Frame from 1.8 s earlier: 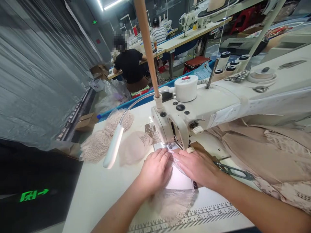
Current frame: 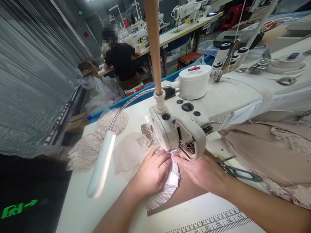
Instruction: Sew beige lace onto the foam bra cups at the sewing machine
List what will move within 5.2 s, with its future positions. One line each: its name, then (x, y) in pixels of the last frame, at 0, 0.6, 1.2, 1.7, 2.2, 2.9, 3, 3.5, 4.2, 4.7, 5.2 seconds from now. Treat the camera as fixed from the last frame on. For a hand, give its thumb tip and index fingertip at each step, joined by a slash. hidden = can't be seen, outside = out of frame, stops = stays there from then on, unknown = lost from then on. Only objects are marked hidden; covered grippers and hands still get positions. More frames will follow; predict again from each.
foam bra cup with beige lace: (166, 180) (165, 178) (163, 178) (160, 171) (157, 169) (160, 170) (160, 170) (161, 171) (162, 172) (162, 172) (161, 170)
left hand: (168, 169)/(175, 161) (165, 167)/(172, 158) (166, 169)/(174, 161) (150, 156)/(148, 152) (152, 163)/(147, 164) (161, 166)/(158, 163) (161, 167)/(158, 164) (169, 166)/(173, 162) (164, 168)/(173, 157) (165, 166)/(173, 158) (165, 165)/(171, 158)
right hand: (186, 161)/(174, 160) (184, 163)/(179, 168) (186, 162)/(178, 163) (182, 168)/(175, 169) (180, 178)/(174, 177) (179, 178)/(174, 176) (178, 178)/(175, 176) (178, 178)/(173, 175) (186, 162)/(175, 161) (186, 157)/(173, 155) (185, 159)/(172, 156)

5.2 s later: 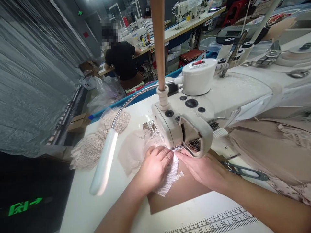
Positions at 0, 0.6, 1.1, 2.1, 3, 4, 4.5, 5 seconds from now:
foam bra cup with beige lace: (164, 168) (161, 161) (158, 155) (157, 154) (155, 152) (156, 152) (156, 151) (153, 147)
left hand: (167, 163)/(174, 157) (168, 162)/(170, 153) (172, 167)/(176, 158) (168, 163)/(165, 172) (174, 168)/(176, 157) (175, 176)/(179, 169) (174, 166)/(177, 158) (170, 163)/(174, 157)
right hand: (189, 157)/(175, 154) (189, 159)/(175, 158) (193, 162)/(180, 162) (193, 166)/(179, 168) (192, 166)/(182, 167) (193, 174)/(184, 176) (192, 174)/(185, 176) (193, 167)/(182, 168)

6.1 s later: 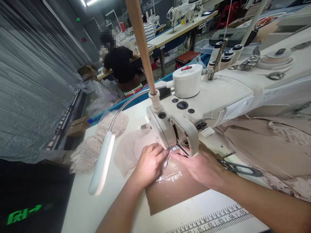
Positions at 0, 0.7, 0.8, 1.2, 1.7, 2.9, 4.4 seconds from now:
foam bra cup with beige lace: (147, 144) (145, 142) (145, 144) (161, 161) (156, 165) (164, 163) (155, 150)
left hand: (163, 157)/(171, 154) (160, 156)/(164, 149) (162, 159)/(160, 151) (175, 198)/(172, 183) (161, 165)/(155, 174) (172, 176)/(174, 172) (163, 162)/(168, 155)
right hand: (189, 159)/(174, 157) (188, 158)/(174, 157) (187, 158)/(174, 156) (185, 160)/(176, 162) (183, 173)/(174, 160) (196, 177)/(187, 177) (190, 167)/(177, 162)

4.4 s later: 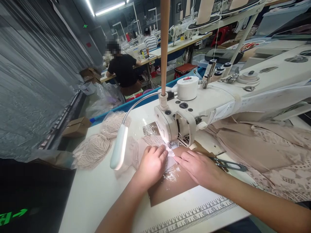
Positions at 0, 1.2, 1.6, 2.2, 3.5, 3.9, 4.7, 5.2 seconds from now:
foam bra cup with beige lace: (156, 148) (145, 143) (169, 178) (168, 184) (174, 200) (166, 174) (166, 174) (165, 171)
dark metal thread snips: (229, 165) (206, 160) (207, 155) (201, 162) (178, 166) (180, 160) (177, 161) (177, 161)
left hand: (164, 158)/(168, 153) (157, 154)/(159, 149) (173, 202)/(183, 205) (163, 164)/(158, 154) (173, 173)/(174, 171) (152, 152)/(157, 144) (170, 164)/(170, 155) (165, 160)/(168, 154)
right hand: (188, 163)/(176, 160) (210, 163)/(199, 157) (226, 161)/(208, 156) (208, 167)/(193, 158) (173, 167)/(176, 166) (183, 161)/(171, 156) (184, 161)/(173, 153) (184, 161)/(173, 154)

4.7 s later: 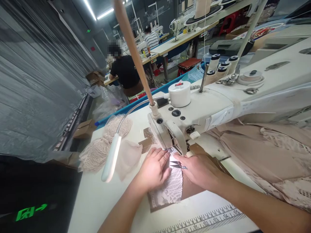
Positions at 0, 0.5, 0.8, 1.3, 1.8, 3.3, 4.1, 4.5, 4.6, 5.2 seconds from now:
foam bra cup with beige lace: (166, 180) (164, 177) (162, 172) (159, 168) (158, 166) (153, 153) (177, 204) (181, 213) (181, 211) (180, 209)
dark metal thread snips: (178, 165) (178, 166) (179, 170) (179, 168) (181, 173) (178, 169) (186, 176) (184, 176) (184, 174) (176, 176)
left hand: (169, 169)/(170, 159) (165, 166)/(168, 158) (162, 164)/(168, 154) (165, 164)/(169, 156) (167, 167)/(173, 160) (167, 164)/(166, 152) (161, 189)/(160, 174) (172, 186)/(170, 184) (171, 183)/(170, 184) (172, 182)/(164, 189)
right hand: (184, 166)/(174, 157) (185, 166)/(173, 158) (185, 168)/(172, 164) (185, 166)/(173, 161) (190, 171)/(176, 167) (186, 167)/(173, 161) (179, 179)/(167, 165) (177, 178)/(166, 165) (178, 174)/(167, 166) (172, 177)/(166, 178)

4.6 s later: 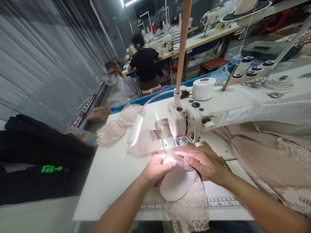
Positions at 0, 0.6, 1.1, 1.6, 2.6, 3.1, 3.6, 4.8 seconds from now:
foam bra cup with beige lace: (181, 186) (180, 185) (175, 184) (201, 188) (201, 188) (201, 187) (200, 188) (203, 193)
foam bra cup with beige lace: (144, 142) (144, 142) (145, 142) (156, 173) (163, 180) (165, 181) (166, 181) (166, 177)
dark metal thread snips: (190, 161) (182, 161) (175, 187) (190, 159) (181, 156) (181, 156) (180, 157) (179, 154)
left hand: (177, 164)/(175, 166) (178, 164)/(168, 170) (151, 137)/(156, 132) (164, 150)/(162, 154) (173, 159)/(170, 159) (173, 160)/(172, 160) (175, 162)/(172, 163) (172, 160)/(169, 156)
right hand: (185, 159)/(174, 152) (178, 161)/(172, 162) (182, 180)/(173, 180) (182, 163)/(179, 159) (174, 157)/(172, 158) (175, 158)/(173, 156) (174, 157)/(174, 160) (171, 155)/(172, 159)

